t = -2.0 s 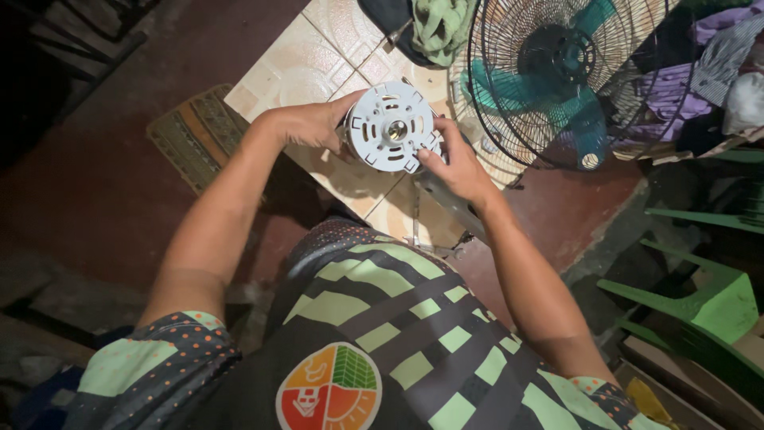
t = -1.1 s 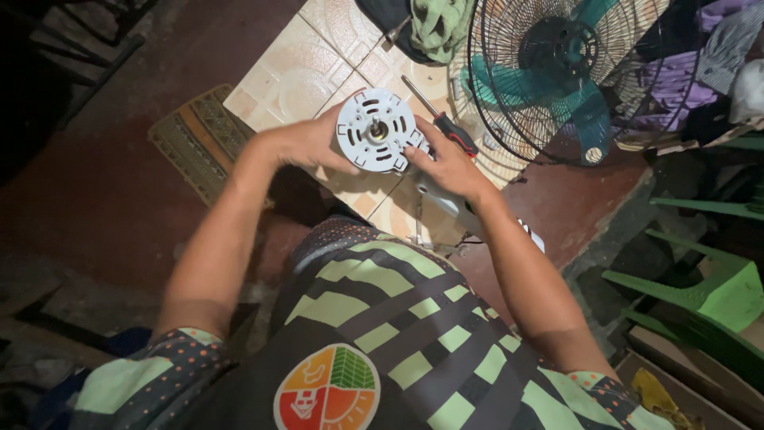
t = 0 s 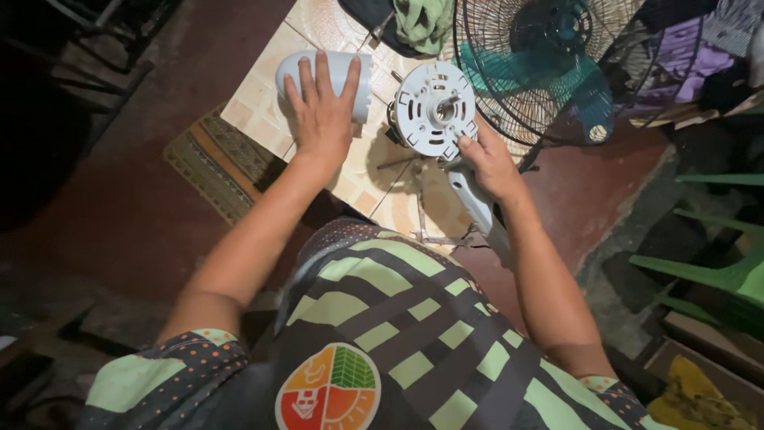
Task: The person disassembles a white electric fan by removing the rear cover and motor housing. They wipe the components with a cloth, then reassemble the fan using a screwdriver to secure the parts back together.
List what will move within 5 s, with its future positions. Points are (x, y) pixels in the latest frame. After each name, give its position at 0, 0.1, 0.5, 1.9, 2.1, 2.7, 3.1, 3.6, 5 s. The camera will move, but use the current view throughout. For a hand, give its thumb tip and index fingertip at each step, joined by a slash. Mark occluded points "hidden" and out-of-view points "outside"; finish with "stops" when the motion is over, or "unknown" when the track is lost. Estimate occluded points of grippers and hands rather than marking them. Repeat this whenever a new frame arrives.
white fan motor assembly with switch neck: (438, 118) (436, 119) (430, 127) (405, 135) (408, 140) (433, 124) (469, 106) (442, 118) (430, 135)
left hand: (351, 121)/(354, 59) (348, 131)/(345, 59) (312, 126)/(307, 52) (383, 133)/(372, 110) (391, 140)/(379, 113) (407, 122)/(402, 98) (417, 100)/(415, 76) (412, 115)/(402, 100) (406, 134)/(391, 121)
right hand: (461, 138)/(459, 104) (459, 139)/(457, 106) (451, 147)/(450, 117) (427, 153)/(433, 119) (430, 154)/(434, 123) (457, 140)/(456, 109) (497, 125)/(494, 91) (465, 136)/(468, 106) (454, 153)/(454, 116)

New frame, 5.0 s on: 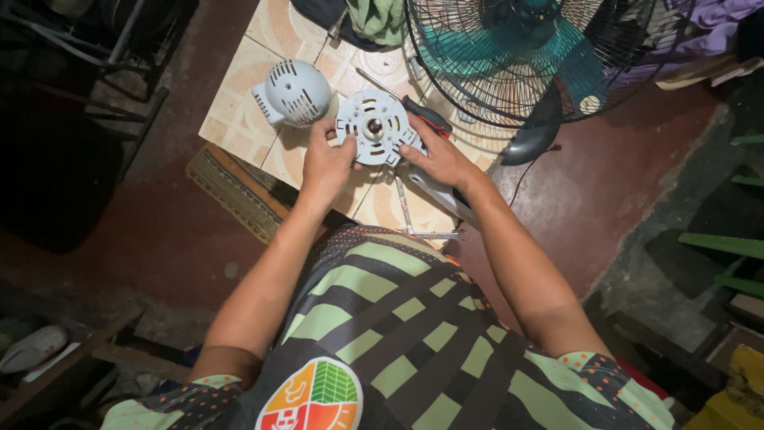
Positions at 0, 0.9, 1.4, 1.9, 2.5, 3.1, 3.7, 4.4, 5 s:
small metal screw: hidden hidden hidden hidden hidden hidden (468, 143) (433, 124) (396, 104)
left hand: (352, 135)/(340, 123) (350, 132)/(340, 124) (352, 135)/(338, 116) (351, 138)/(332, 103) stops
right hand: (401, 149)/(404, 112) (393, 176)/(409, 107) (390, 174)/(409, 107) (391, 170)/(408, 109) (390, 170)/(410, 109) (467, 138)/(469, 131) (455, 143)/(459, 140) (387, 115)/(390, 109) (400, 104)/(404, 99)

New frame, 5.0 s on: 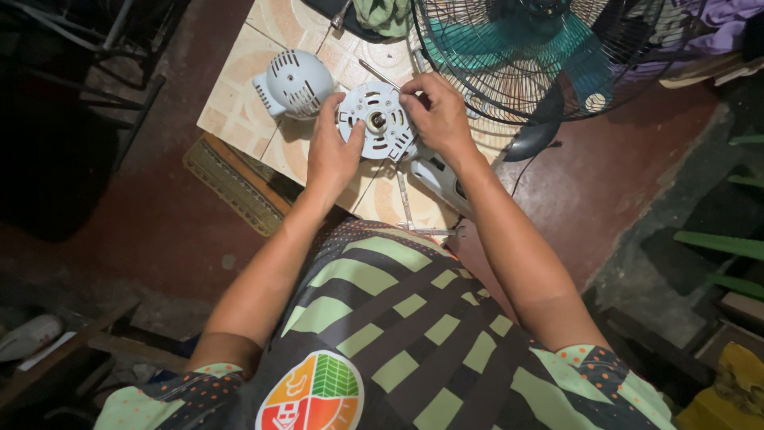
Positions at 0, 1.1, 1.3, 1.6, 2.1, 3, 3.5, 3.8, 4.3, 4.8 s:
red and black screwdriver: (387, 80) (387, 80) (387, 80) (387, 80) (387, 80) (387, 80) (410, 97) (407, 93) (453, 81) (434, 102)
right hand: (405, 96)/(408, 90) (412, 101)/(416, 96) (413, 100)/(415, 95) (403, 101)/(406, 95) (388, 108)/(389, 100) (436, 104)/(435, 99) (429, 126)/(436, 105) (429, 125)/(440, 109) (470, 101)/(487, 74) (449, 104)/(470, 72)

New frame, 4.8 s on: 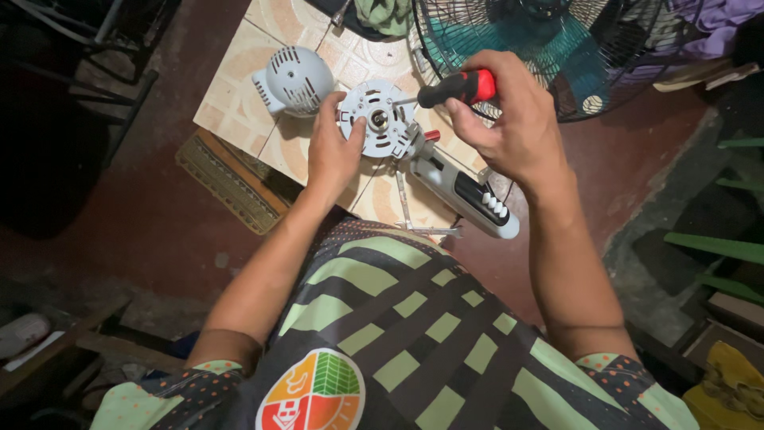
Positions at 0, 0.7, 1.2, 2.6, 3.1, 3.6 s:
red and black screwdriver: (444, 91) (422, 104) (438, 79) (420, 92) (417, 89) (437, 83)
right hand: (451, 102)/(472, 70) (440, 126)/(439, 87) (454, 89)/(469, 49) (436, 102)/(442, 70) (433, 85)/(446, 65) (459, 66)/(482, 48)

